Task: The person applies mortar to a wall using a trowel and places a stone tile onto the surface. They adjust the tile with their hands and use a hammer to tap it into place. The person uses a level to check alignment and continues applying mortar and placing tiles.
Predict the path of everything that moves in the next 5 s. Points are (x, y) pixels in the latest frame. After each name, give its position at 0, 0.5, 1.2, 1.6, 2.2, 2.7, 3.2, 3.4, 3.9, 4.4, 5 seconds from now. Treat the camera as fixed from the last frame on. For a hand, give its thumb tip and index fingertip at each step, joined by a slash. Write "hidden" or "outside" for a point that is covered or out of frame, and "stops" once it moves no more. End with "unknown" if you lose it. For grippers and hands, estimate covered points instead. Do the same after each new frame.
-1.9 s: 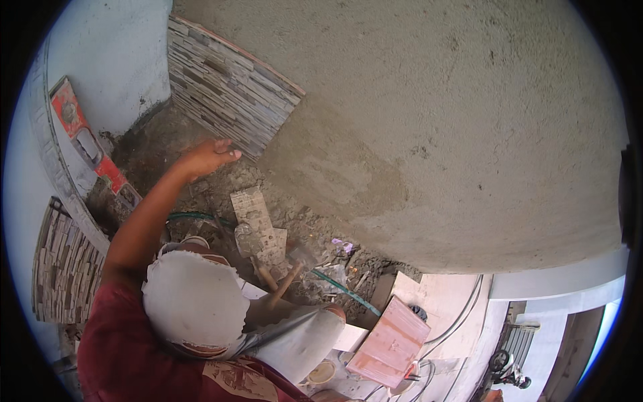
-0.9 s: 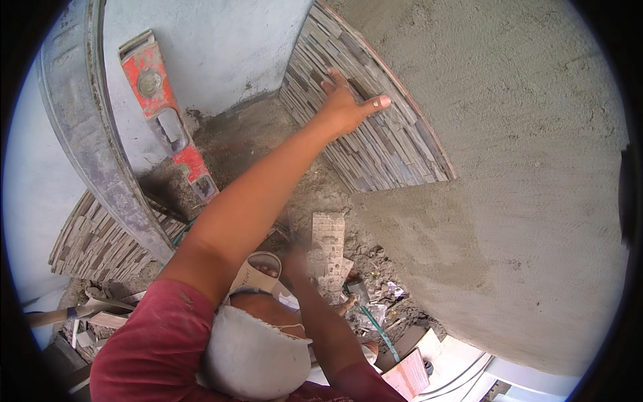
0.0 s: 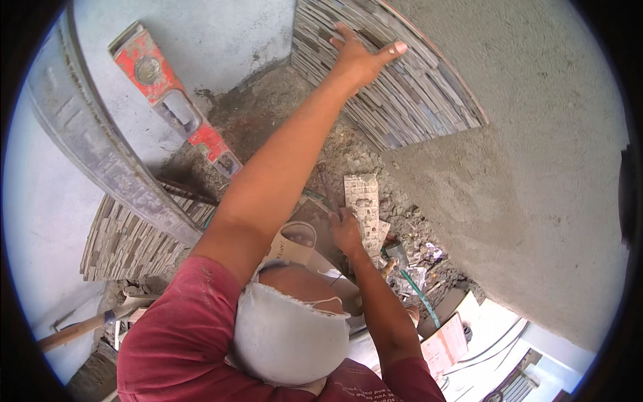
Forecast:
rubber mallet with wooden handle: (391, 265) (391, 265) (352, 198) (348, 154) (323, 108) (303, 120) (351, 147) (379, 125) (354, 69) (348, 47) (340, 42)
left hand: (405, 53)/(336, 31) (385, 38)/(318, 24) (391, 50)/(322, 46) (394, 50)/(327, 48) (416, 61)/(350, 56) (416, 62)/(351, 58) (306, 53)/(293, 54) (342, 83)/(322, 75) (397, 97)/(366, 72) (394, 94)/(366, 70) (391, 93)/(377, 83)
right hand: (331, 212)/(334, 213) (347, 248)/(358, 245) (362, 223)/(369, 203) (359, 173)/(365, 156) (323, 139)/(330, 126) (324, 140)/(331, 122) (358, 176)/(363, 166) (380, 163)/(390, 153) (379, 96)/(400, 92) (361, 78)/(390, 77) (359, 64)/(390, 66)

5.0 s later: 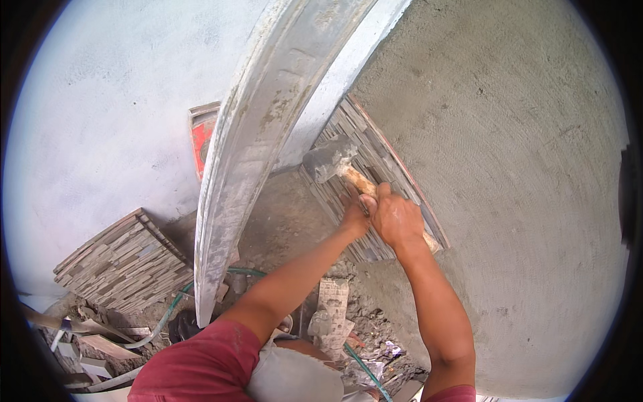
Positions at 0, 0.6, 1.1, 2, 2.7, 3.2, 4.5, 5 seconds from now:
rubber mallet with wooden handle: (354, 177) (373, 264) (342, 266) (287, 258) (290, 214) (300, 211) (313, 211) (287, 224)
left hand: (375, 213)/(365, 202) (376, 184)/(338, 175) (377, 175)/(333, 172) (380, 206)/(335, 186) (380, 205)/(342, 189) (382, 206)/(346, 187) (423, 252)/(415, 211) (404, 225)/(381, 196)
right hand: (363, 197)/(385, 201) (369, 289)/(379, 279) (346, 293)/(352, 284) (296, 273)/(299, 263) (299, 236)/(309, 219) (300, 233)/(308, 217) (304, 230)/(314, 227) (300, 234)/(308, 223)

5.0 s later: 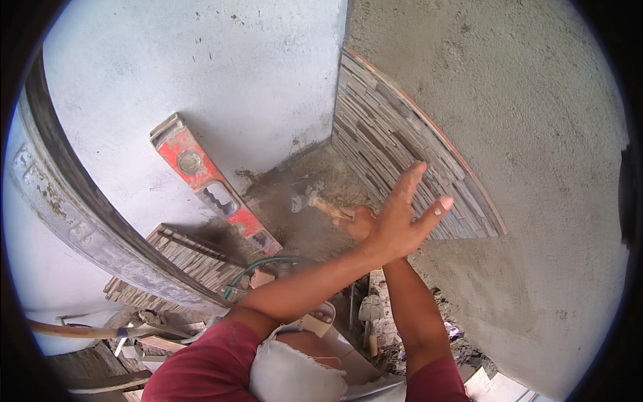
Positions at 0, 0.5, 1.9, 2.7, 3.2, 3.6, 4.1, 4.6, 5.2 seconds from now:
rubber mallet with wooden handle: (323, 206) (361, 224) (364, 202) (414, 342) (412, 340) (414, 341) (419, 342) (423, 348) (425, 347)
red spirit level: (218, 195) (218, 195) (218, 195) (218, 195) (223, 181) (294, 137) (358, 97) (347, 93) (345, 92)
left hand: (446, 205)/(417, 166) (387, 140)/(344, 134) (366, 114)/(341, 124) (346, 228)/(318, 205) (247, 197)/(235, 193) (305, 174)/(295, 163) (363, 130)/(355, 121) (367, 118)/(352, 108) (367, 117)/(348, 106)
right hand: (339, 216)/(348, 202) (358, 249)/(363, 238) (363, 230)/(370, 219) (410, 339)/(408, 338) (406, 337)/(403, 337) (404, 342)/(401, 342) (404, 354)/(402, 351) (412, 363)/(409, 355) (414, 364)/(410, 355)

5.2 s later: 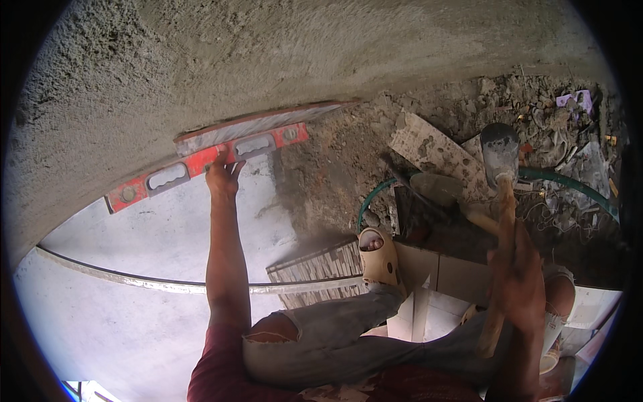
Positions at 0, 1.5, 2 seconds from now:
rubber mallet with wooden handle: (505, 204) (492, 184) (488, 216)
red spirit level: (206, 161) (282, 199) (280, 198)
left hand: (220, 147)/(224, 147) (315, 181)/(312, 176) (314, 181)/(318, 177)
right hand: (497, 252)/(503, 229) (498, 194)/(500, 189) (552, 276)/(552, 263)

